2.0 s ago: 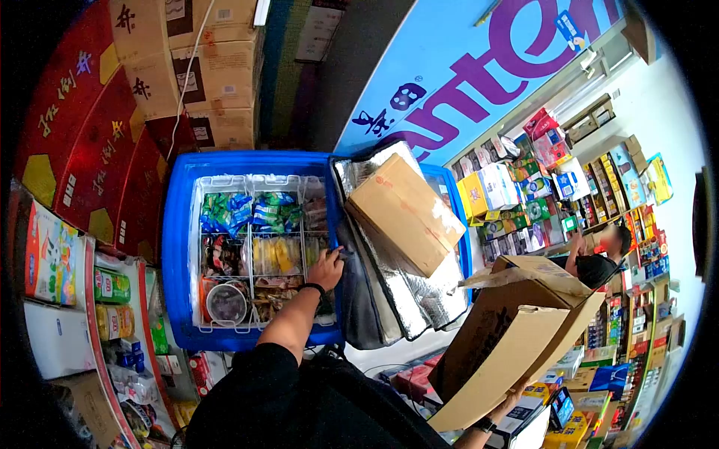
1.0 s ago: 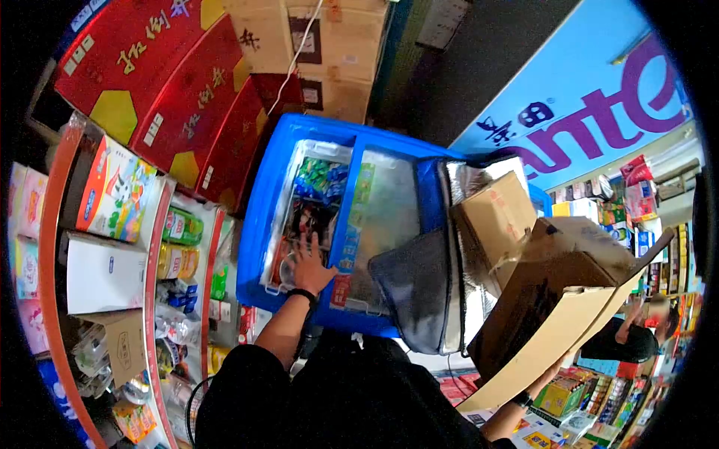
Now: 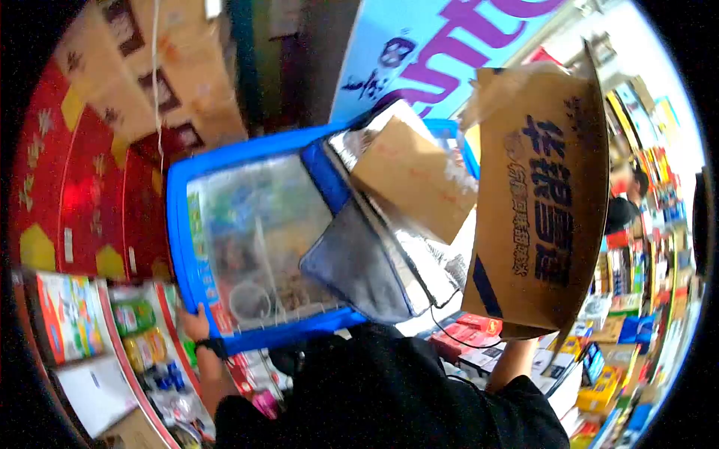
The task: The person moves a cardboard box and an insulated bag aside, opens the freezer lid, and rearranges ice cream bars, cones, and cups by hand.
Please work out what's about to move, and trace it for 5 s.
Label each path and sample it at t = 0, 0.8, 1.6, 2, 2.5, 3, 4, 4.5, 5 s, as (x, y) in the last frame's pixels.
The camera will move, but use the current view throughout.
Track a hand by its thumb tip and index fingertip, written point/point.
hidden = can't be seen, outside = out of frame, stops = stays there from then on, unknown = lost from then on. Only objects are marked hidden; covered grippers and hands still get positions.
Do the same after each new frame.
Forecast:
open empty cardboard box: (537, 202) (373, 210) (389, 188) (490, 101) (570, 141) (675, 144) hidden hidden hidden
blue-framed sliding glass freezer lid: (256, 241) (256, 223) stops
left hand: (199, 303)/(176, 306) (340, 319)/(331, 295) (491, 356)/(464, 394) (539, 326)/(571, 327) (561, 339)/(615, 321) (578, 383)/(639, 369) unknown
right hand: (544, 285)/(536, 276) (481, 250)/(476, 240) (480, 304)/(452, 241) (494, 237)/(484, 190) (546, 224)/(542, 188) (618, 241)/(624, 195) unknown

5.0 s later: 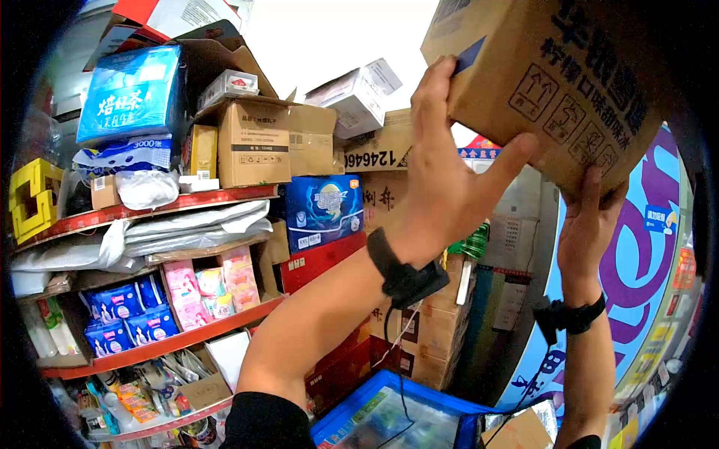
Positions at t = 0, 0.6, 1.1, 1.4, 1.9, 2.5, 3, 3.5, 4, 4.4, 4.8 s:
open empty cardboard box: (550, 84) (249, 88) hidden hidden hidden hidden hidden hidden hidden hidden hidden
silver and grey insulated bag: (537, 413) (537, 413) (537, 413) (537, 413) (537, 413) (537, 413) outside outside outside outside outside
left hand: (524, 147)/(438, 61) (315, 175)/(296, 146) (388, 330)/(389, 298) (401, 390)/(406, 376) outside outside outside outside outside outside outside
right hand: (599, 170)/(607, 151) (344, 74)/(358, 75) (530, 266)/(526, 242) (622, 432)/(623, 411) unknown

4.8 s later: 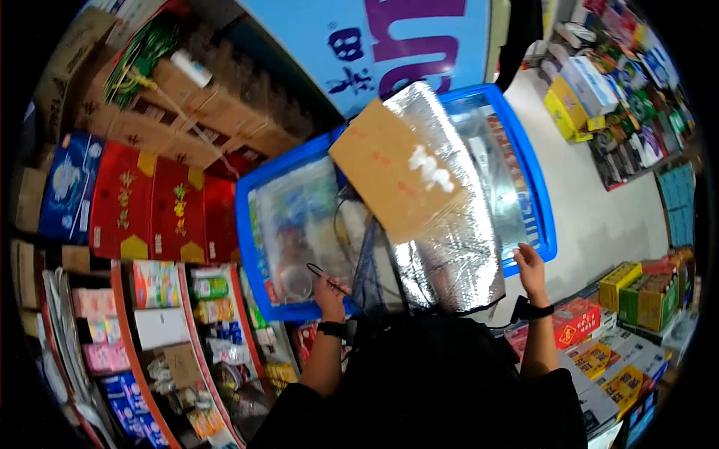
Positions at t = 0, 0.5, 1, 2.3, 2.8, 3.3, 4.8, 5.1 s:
sealed cardboard box with blue stripe: (398, 171) (398, 171) (398, 171) (398, 171) (397, 167) (340, 186) (273, 214) (273, 214)
silver and grey insulated bag: (433, 241) (433, 241) (433, 251) (422, 249) (418, 250) (344, 266) (301, 259) (304, 248)
blue-framed sliding glass freezer lid: (498, 180) (498, 180) (498, 180) (498, 180) (498, 180) (498, 180) (444, 201) (448, 199)
left hand: (323, 275)/(332, 279) (316, 354)/(323, 356) (386, 262)/(387, 257) (383, 254)/(376, 252) (376, 242)/(374, 237) (311, 258)/(312, 254) (276, 274)/(262, 272) (336, 273)/(311, 261)
right hand: (514, 251)/(517, 245) (612, 241)/(607, 233) unknown

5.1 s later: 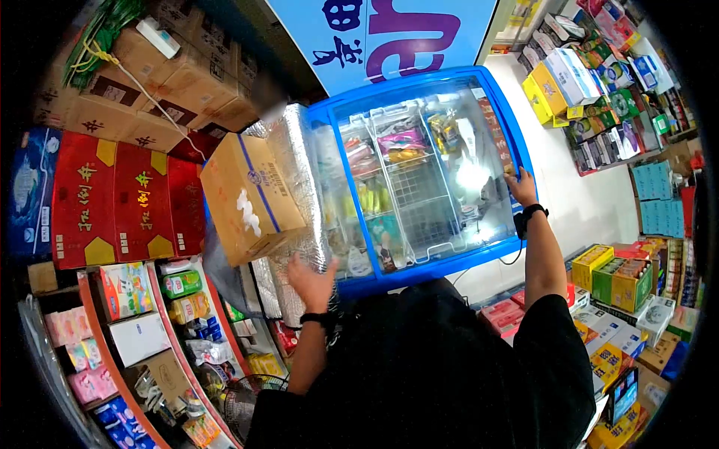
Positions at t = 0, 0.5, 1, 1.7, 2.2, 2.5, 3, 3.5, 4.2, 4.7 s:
sealed cardboard box with blue stripe: (252, 199) (252, 199) (252, 199) (252, 199) (250, 199) (250, 199) (250, 208) (296, 190) (353, 167) (278, 191)
silver and grey insulated bag: (294, 241) (288, 210) (291, 216) (305, 244) (309, 245) (308, 245) (321, 233) (364, 242) (393, 251) (327, 246)
blue-framed sliding glass freezer lid: (433, 180) (424, 177) (397, 187) (351, 226) stops
left hand: (324, 263)/(296, 252) (294, 263)/(286, 250) (298, 260)/(291, 245) (282, 275)/(281, 271) (238, 268)/(222, 281) (232, 279)/(227, 277) (233, 266)/(242, 259) (276, 241)/(266, 230) (330, 217)/(314, 202) (249, 238)/(233, 228)
right hand: (506, 176)/(523, 167) (501, 169)/(512, 164) (440, 191)/(454, 183) (357, 214)/(378, 192) (300, 218)/(331, 204) (306, 219)/(320, 206) (315, 228)/(319, 219) (370, 215)/(373, 213) (420, 207)/(434, 194) (338, 227)/(363, 204)

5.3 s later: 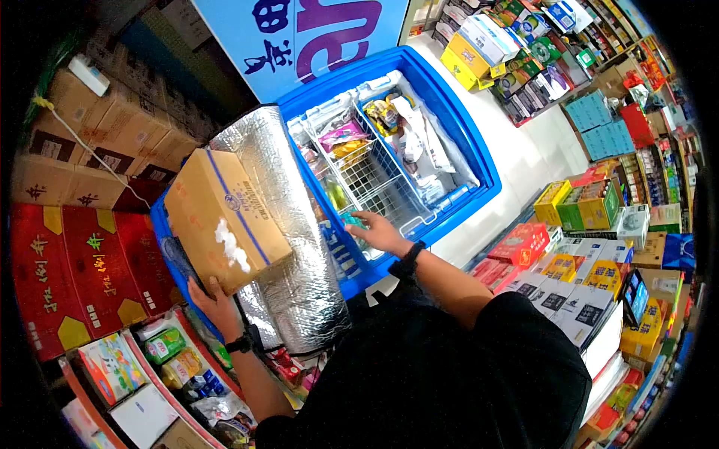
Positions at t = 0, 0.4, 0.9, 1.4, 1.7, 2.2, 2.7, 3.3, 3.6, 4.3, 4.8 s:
chocolate ice cream bar in white wrapper: (413, 137) (413, 137) (413, 137) (413, 137) (404, 130) (412, 135) (419, 165) (401, 166) (393, 193) (399, 192) (418, 175)
left hand: (211, 279)/(190, 277) (271, 287)/(243, 286) (390, 235)/(376, 225) (423, 131)/(392, 126) (414, 135)/(399, 130) (409, 150)/(397, 128) (400, 171)/(407, 140) (357, 148)/(359, 148) (364, 169)/(365, 168) (394, 175)/(390, 176) (419, 157)/(409, 157)
right hand: (347, 228)/(353, 215) (474, 182)/(474, 179) (456, 109)/(471, 100) (442, 107)/(460, 101) (443, 107)/(460, 100) (442, 107)/(459, 93) (435, 155)/(426, 150) (438, 178)/(435, 175) (427, 208)/(424, 205) (418, 207)/(408, 202) (435, 141)/(438, 118)

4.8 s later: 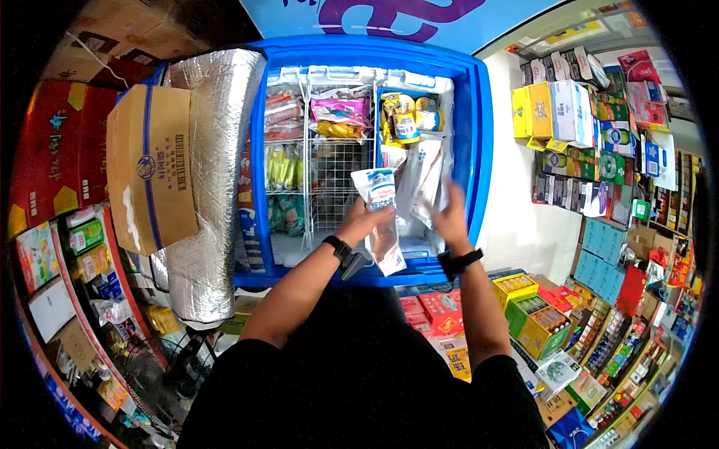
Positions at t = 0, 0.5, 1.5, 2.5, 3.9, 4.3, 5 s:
chocolate ice cream bar in white wrapper: (380, 220) (385, 195) stops
pink and teal ice cream packet: hidden (339, 112) (334, 113) (345, 112) (375, 96) stops
magenta ice cream packet: (339, 110) (339, 110) (339, 110) (339, 110) (340, 104) (309, 120) (343, 102)
left hand: (391, 206)/(385, 194) (383, 163)/(371, 159) (304, 113)/(307, 115) (336, 113)/(331, 122) (344, 124)/(333, 111) (327, 137)/(327, 135) (347, 110)/(335, 105)
right hand: (423, 200)/(449, 176) (466, 142)/(491, 150) stops

